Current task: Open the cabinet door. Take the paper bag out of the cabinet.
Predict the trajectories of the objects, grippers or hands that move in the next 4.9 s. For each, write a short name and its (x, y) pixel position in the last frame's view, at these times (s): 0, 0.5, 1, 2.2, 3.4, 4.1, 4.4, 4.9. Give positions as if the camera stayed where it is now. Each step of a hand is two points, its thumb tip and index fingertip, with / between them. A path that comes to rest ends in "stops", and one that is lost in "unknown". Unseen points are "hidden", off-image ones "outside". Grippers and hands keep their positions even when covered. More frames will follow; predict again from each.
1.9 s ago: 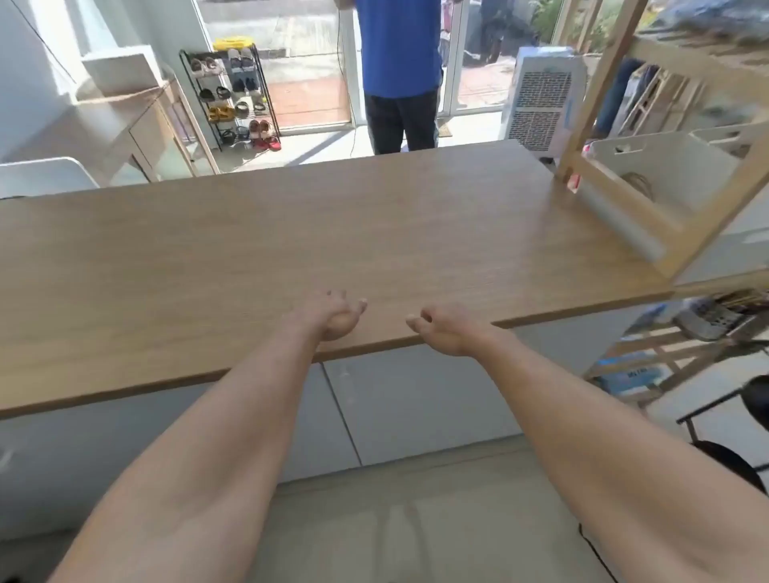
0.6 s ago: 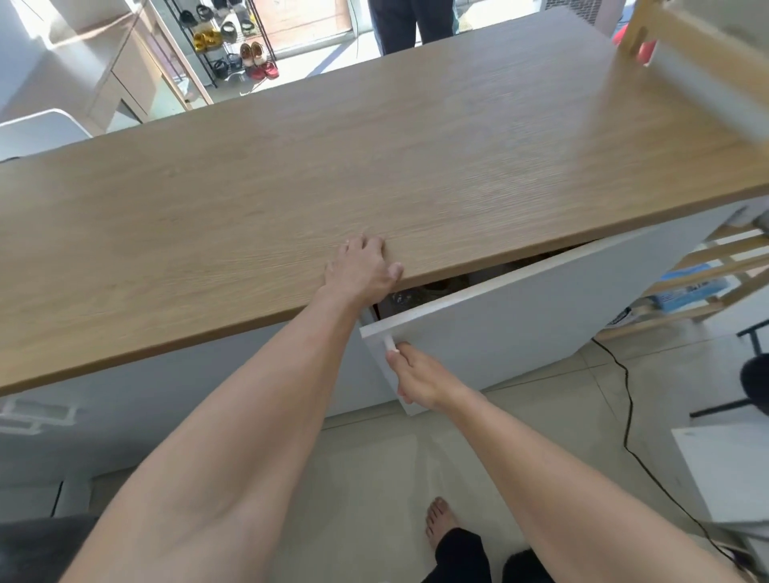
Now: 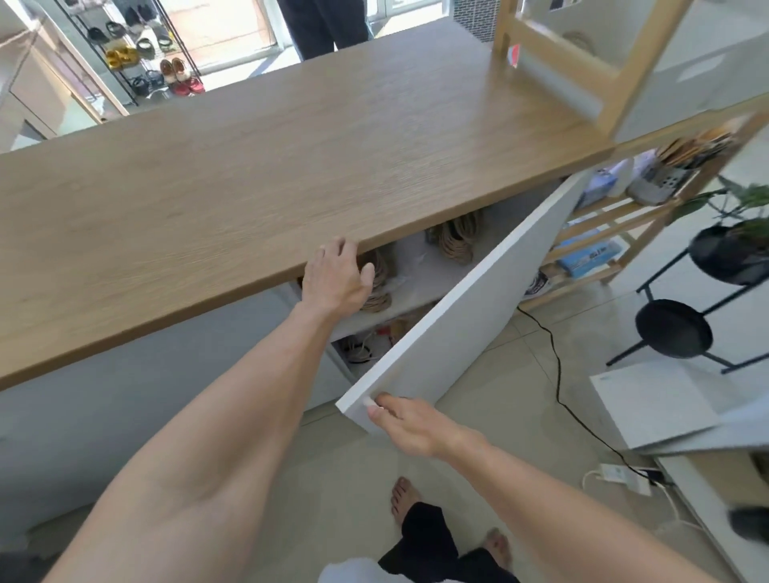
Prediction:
white cabinet door: (463, 322) (520, 349) (598, 389) (676, 370) (614, 296) stops
left hand: (368, 261)/(354, 241) (525, 350)/(531, 313) (657, 396)/(640, 342) outside (482, 264)/(466, 236) (421, 203)/(403, 201) (402, 194)/(398, 201) (429, 206)/(428, 213)
right hand: (371, 404)/(382, 427) (482, 485)/(502, 517) (686, 551)/outside outside (576, 259)/(589, 228) (497, 218)/(510, 199) (502, 195)/(505, 186) (482, 200)/(475, 198)

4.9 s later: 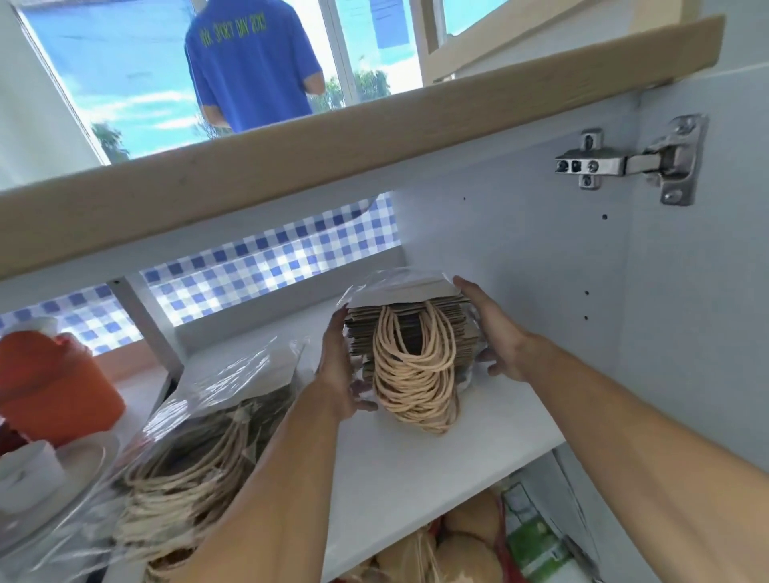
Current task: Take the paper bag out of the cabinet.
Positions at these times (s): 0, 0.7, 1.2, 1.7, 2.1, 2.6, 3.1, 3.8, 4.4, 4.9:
stack of brown paper bags: (408, 337) (449, 366) (521, 416) hidden hidden outside (389, 82) (375, 91) (395, 95) (395, 95)
left hand: (350, 304)/(373, 334) (368, 327)/(429, 354) (385, 330)/(459, 383) unknown
right hand: (453, 277)/(454, 300) (497, 306)/(459, 350) (646, 290)/(556, 347) unknown

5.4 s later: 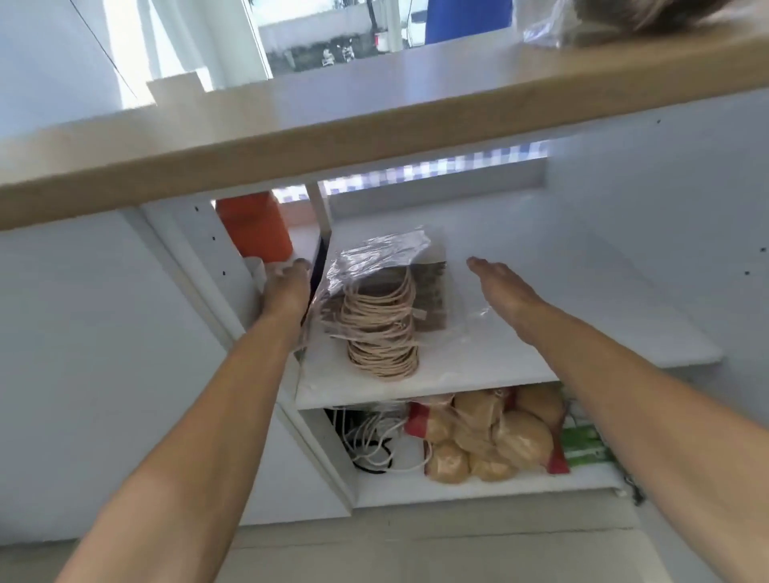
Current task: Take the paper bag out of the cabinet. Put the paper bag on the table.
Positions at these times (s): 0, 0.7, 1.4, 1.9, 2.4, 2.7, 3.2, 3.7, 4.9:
paper bag bundle in clear plastic sleeve: (382, 307) (394, 322) (427, 394) (451, 376) hidden hidden hidden outside outside
left hand: (309, 261)/(315, 270) (346, 288)/(355, 297) (365, 343)/(371, 347) (344, 375)/(330, 338) unknown
right hand: (471, 252)/(479, 263) (438, 264)/(438, 289) (477, 331)/(474, 343) (534, 318)/(548, 317) unknown

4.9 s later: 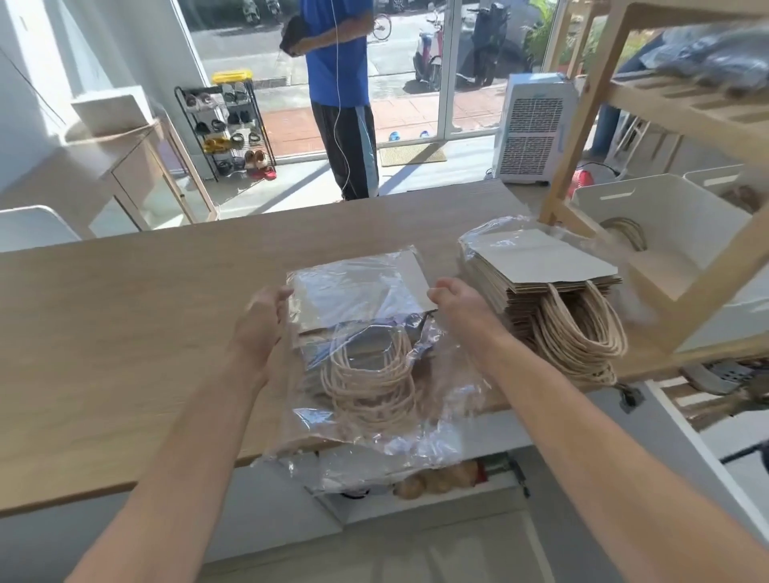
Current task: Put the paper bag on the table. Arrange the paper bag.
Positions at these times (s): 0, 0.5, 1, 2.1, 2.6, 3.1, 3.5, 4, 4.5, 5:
stack of brown paper bags: (553, 288) (553, 288) (527, 287) (523, 291) (542, 302) (600, 332) (555, 299) (428, 293) (396, 295) (376, 293)
paper bag bundle in clear plastic sleeve: (364, 337) (345, 327) stops
left hand: (289, 287)/(297, 290) (394, 243)/(400, 230) (512, 260)/(502, 277) (525, 261)/(523, 290) (545, 292)/(533, 312) (575, 327)/(563, 361) (463, 288)/(488, 330) (364, 306)/(397, 316) (338, 291)/(327, 312) (340, 231)/(315, 210)
right hand: (430, 285)/(427, 276) (519, 249)/(495, 223) (580, 245)/(571, 234) (576, 265)/(577, 290) (616, 281)/(603, 303) (686, 324)/(659, 344) (601, 271)/(594, 289) (384, 264)/(415, 228) (344, 269)/(380, 220) (371, 230)/(345, 245)

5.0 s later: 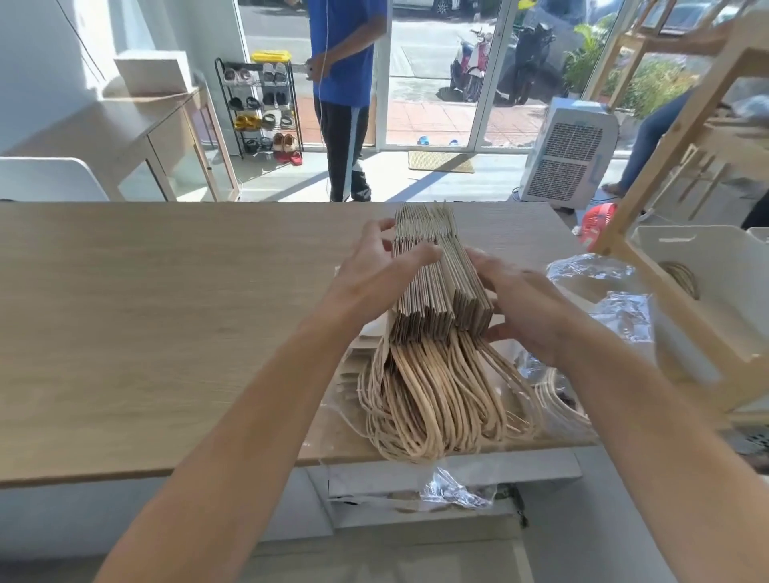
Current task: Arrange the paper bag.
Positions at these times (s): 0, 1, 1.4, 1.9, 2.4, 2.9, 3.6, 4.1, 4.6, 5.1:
stack of brown paper bags: (435, 307) (430, 316) (435, 318) (432, 322) stops
left hand: (441, 243)/(401, 213) (445, 282)/(435, 237) (445, 286)/(437, 238) (447, 284)/(437, 239) (443, 280)/(434, 240) (435, 273)/(433, 240) (427, 264)/(433, 242) (422, 265)/(432, 241) (421, 269)/(432, 244) (417, 268)/(427, 232)
right hand: (473, 246)/(437, 257) (484, 265)/(471, 256) (503, 279)/(483, 269) (467, 276)/(465, 292) (488, 289)/(460, 273) (462, 278)/(459, 286) (447, 282)/(461, 290) (449, 277)/(459, 285) (465, 280)/(450, 280) (441, 287)/(457, 283)

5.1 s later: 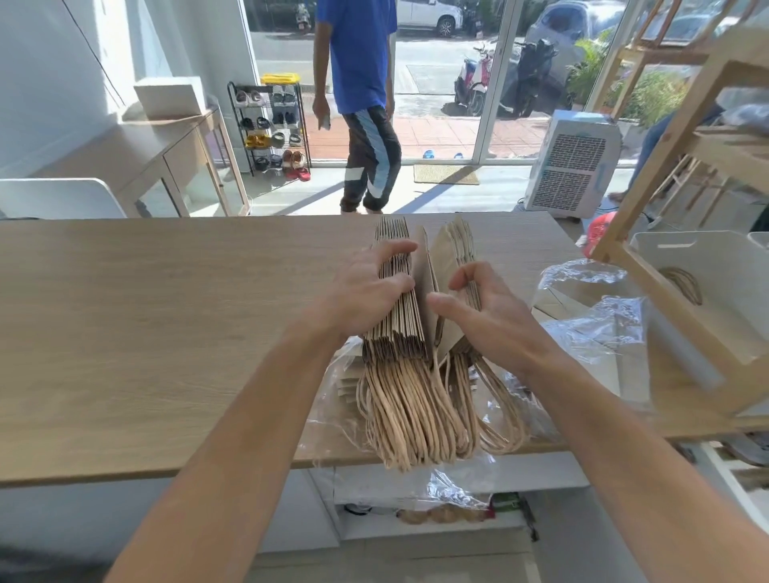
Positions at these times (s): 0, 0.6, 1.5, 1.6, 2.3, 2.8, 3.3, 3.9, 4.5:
left hand: (411, 274)/(420, 240) (407, 275)/(417, 239) (405, 275)/(406, 235) (406, 275)/(407, 235) (405, 274)/(406, 234) (401, 273)/(406, 234) (399, 274)/(404, 234) (394, 271)/(402, 234) (393, 270)/(403, 232)
right hand: (433, 290)/(448, 287) (420, 305)/(440, 304) (411, 313)/(434, 306) (410, 314)/(431, 305) (440, 301)/(425, 284) (405, 310)/(427, 282) (444, 304)/(414, 271) (405, 314)/(428, 303) (438, 310)/(406, 274)

